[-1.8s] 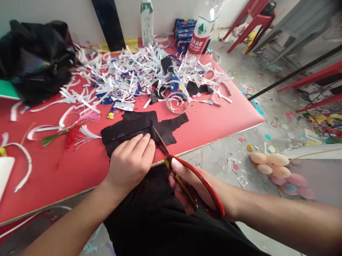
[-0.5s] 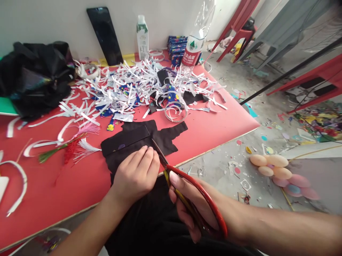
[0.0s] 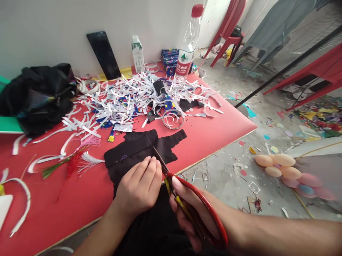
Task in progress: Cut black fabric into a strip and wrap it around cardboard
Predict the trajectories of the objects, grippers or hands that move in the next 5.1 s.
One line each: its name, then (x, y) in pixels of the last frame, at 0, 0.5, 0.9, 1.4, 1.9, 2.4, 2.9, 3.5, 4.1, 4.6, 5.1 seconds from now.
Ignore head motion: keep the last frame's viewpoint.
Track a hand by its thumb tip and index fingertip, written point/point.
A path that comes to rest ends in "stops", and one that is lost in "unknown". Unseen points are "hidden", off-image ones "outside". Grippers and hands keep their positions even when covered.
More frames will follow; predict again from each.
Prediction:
red-handled scissors: (175, 183) (174, 180) (172, 176) (172, 172) (172, 169) (172, 169) (172, 169) (172, 166) (168, 161) (172, 148) (177, 137)
black fabric piece with tasseled card: (133, 153) (135, 153) (135, 154) (134, 154) (135, 157) (135, 157) (135, 161) (134, 166) (134, 167) (138, 161) (144, 162)
left hand: (158, 172)/(160, 163) (159, 174)/(162, 164) (158, 178)/(162, 167) (159, 180)/(163, 169) (160, 186)/(165, 173) (160, 188)/(164, 176) (158, 189)/(164, 178) (158, 195)/(166, 185) (157, 193)/(169, 189) (175, 204)/(168, 180) (141, 165)/(130, 156)
right hand: (172, 174)/(170, 210) (171, 168)/(169, 203) (169, 164)/(166, 198) (169, 160)/(166, 193) (168, 159)/(165, 192) (170, 158)/(167, 190) (170, 157)/(168, 188) (164, 157)/(172, 186) (158, 157)/(169, 181) (165, 137)/(173, 164) (169, 135)/(174, 151)

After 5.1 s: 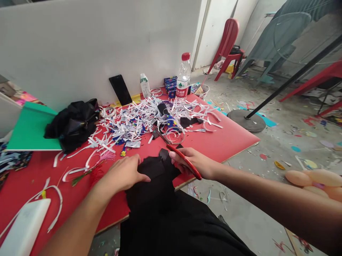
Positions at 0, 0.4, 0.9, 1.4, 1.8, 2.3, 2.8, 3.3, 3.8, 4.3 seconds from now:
red-handled scissors: (175, 152) (170, 123) (147, 131) (142, 138) (140, 139) stops
black fabric piece with tasseled card: (151, 174) (134, 142) (105, 126) (100, 129) (96, 132) (100, 131) (101, 132) (102, 133) (104, 133) (108, 133)
left hand: (148, 177)/(139, 168) (132, 134)/(131, 138) (112, 123)/(110, 126) (116, 129)/(116, 129) (111, 130)/(109, 130) (118, 131)/(119, 130) (121, 132)/(121, 129) (121, 133)/(120, 129) (124, 134)/(123, 130) (127, 135)/(127, 130)
right hand: (167, 151)/(175, 165) (160, 122)/(165, 135) (146, 129)/(156, 143) (143, 140)/(151, 149) (142, 145)/(151, 148) (143, 145)/(149, 150) (142, 143)/(153, 149) (139, 144)/(151, 149) (138, 143)/(150, 149) (138, 142)/(148, 151)

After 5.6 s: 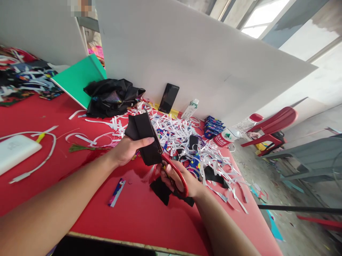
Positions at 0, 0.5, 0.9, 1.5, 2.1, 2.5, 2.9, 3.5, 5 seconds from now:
red-handled scissors: (165, 159) (165, 159) (165, 157) (168, 156) (167, 156) (169, 156) (169, 156) (170, 155) (191, 145)
black fabric piece with tasseled card: (145, 138) (148, 142) (150, 146) (153, 150) (154, 152) (155, 154) (155, 154) (156, 156) (149, 156)
left hand: (155, 138)/(153, 134) (157, 144)/(156, 140) (158, 148)/(157, 142) (162, 154)/(162, 151) (166, 159)/(153, 164) (165, 161)/(157, 164) (166, 163)/(158, 164) (165, 165)/(164, 160) (154, 147)/(165, 138)
right hand: (166, 165)/(166, 178) (167, 166)/(164, 180) (166, 165)/(161, 176) (168, 164)/(161, 174) (168, 162)/(159, 171) (169, 162)/(162, 172) (173, 163)/(160, 169) (174, 161)/(161, 169) (191, 144)/(179, 153)

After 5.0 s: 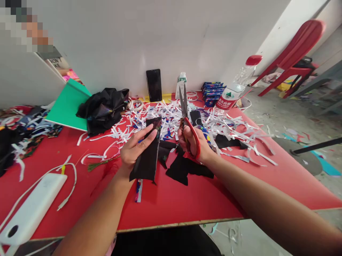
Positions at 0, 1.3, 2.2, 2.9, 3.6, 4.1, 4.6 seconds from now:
red-handled scissors: (187, 124) (174, 138) (182, 129) (184, 126) (169, 147) (166, 145) (187, 126)
black fabric piece with tasseled card: (148, 152) (149, 141) (150, 139) (141, 137) (130, 138) (129, 138) (149, 139)
left hand: (152, 142)/(155, 131) (155, 141)/(152, 123) (157, 141)/(149, 120) (156, 132)/(150, 131) (146, 128)/(144, 127) (147, 129)/(144, 128) (155, 132)/(154, 130)
right hand: (184, 124)/(180, 136) (159, 166)/(169, 153) (161, 152)/(171, 144) (169, 135)/(176, 137) (160, 155)/(166, 156) (157, 152)/(166, 156) (168, 137)/(174, 135)

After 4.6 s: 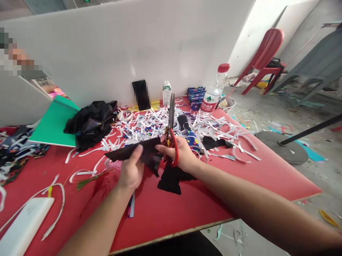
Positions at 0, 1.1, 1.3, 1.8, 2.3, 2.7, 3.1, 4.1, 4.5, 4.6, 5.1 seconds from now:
red-handled scissors: (172, 134) (156, 153) (157, 156) (158, 156) (158, 156) (157, 155) (156, 155) (156, 152) (157, 154) (156, 155) (154, 162)
black fabric piece with tasseled card: (136, 151) (116, 127) (118, 130) (114, 134) (116, 133) (119, 135) (124, 136) (137, 140) (135, 147) (134, 149) (128, 150)
left hand: (141, 143)/(141, 140) (127, 141)/(133, 148) (134, 143)/(136, 144) (131, 143)/(133, 143) (135, 144)/(135, 144) (138, 145)/(139, 146) (141, 146)/(143, 147) (150, 151)/(153, 157) (136, 145)/(142, 150) (131, 143)/(137, 146) (126, 143)/(129, 146)
right hand: (154, 147)/(161, 143) (148, 165)/(159, 166) (147, 168)/(157, 166) (149, 167)/(160, 163) (150, 166)/(160, 166) (151, 165)/(156, 165) (150, 165)/(155, 168) (152, 160)/(159, 167) (150, 161)/(163, 169) (150, 162)/(162, 172) (146, 173)/(158, 175)

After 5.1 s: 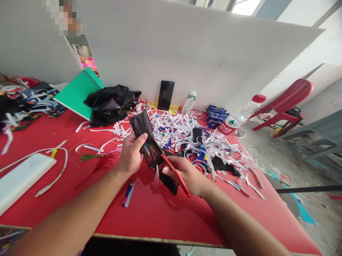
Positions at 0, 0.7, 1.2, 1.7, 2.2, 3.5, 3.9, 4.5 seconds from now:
red-handled scissors: (166, 161) (168, 162) (168, 160) (170, 156) (168, 158) (170, 156) (171, 160) (179, 154)
black fabric piece with tasseled card: (146, 139) (149, 143) (147, 140) (150, 138) (149, 140) (153, 143) (149, 142) (143, 141)
left hand: (148, 132)/(147, 137) (150, 134)/(150, 140) (150, 136)/(143, 146) (152, 141)/(143, 151) (151, 137)/(144, 150) (158, 145)/(152, 152) unknown
right hand: (159, 168)/(165, 174) (164, 172)/(162, 173) (164, 168)/(165, 174) (176, 164)/(167, 176) (161, 166)/(167, 177) (162, 164)/(170, 174) (166, 168)/(168, 177) (176, 161)/(178, 172)

